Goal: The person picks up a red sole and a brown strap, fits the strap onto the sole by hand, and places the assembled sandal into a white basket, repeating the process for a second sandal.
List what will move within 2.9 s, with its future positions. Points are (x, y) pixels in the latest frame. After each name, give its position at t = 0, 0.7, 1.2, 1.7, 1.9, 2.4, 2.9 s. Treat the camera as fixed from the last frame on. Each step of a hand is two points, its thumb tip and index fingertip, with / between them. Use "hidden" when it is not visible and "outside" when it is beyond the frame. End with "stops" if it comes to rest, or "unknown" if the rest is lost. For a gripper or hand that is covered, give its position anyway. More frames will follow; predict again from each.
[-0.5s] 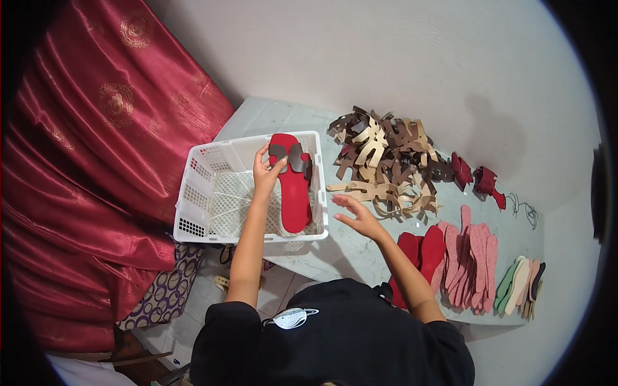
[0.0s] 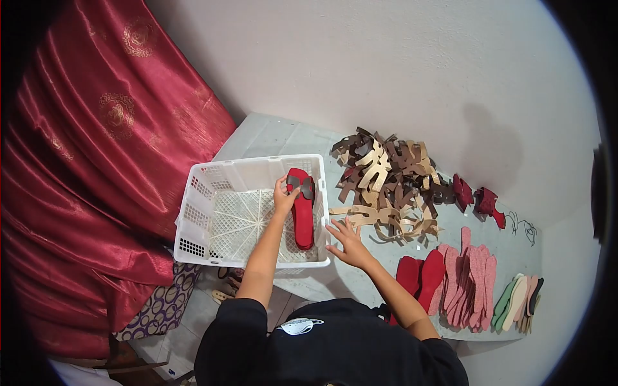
left hand: (300, 189)/(287, 175) (303, 192)/(292, 177) (303, 193)/(292, 179) (303, 195)/(290, 180) (304, 194)/(288, 179) (358, 198)/(341, 177) (397, 299)/(399, 273)

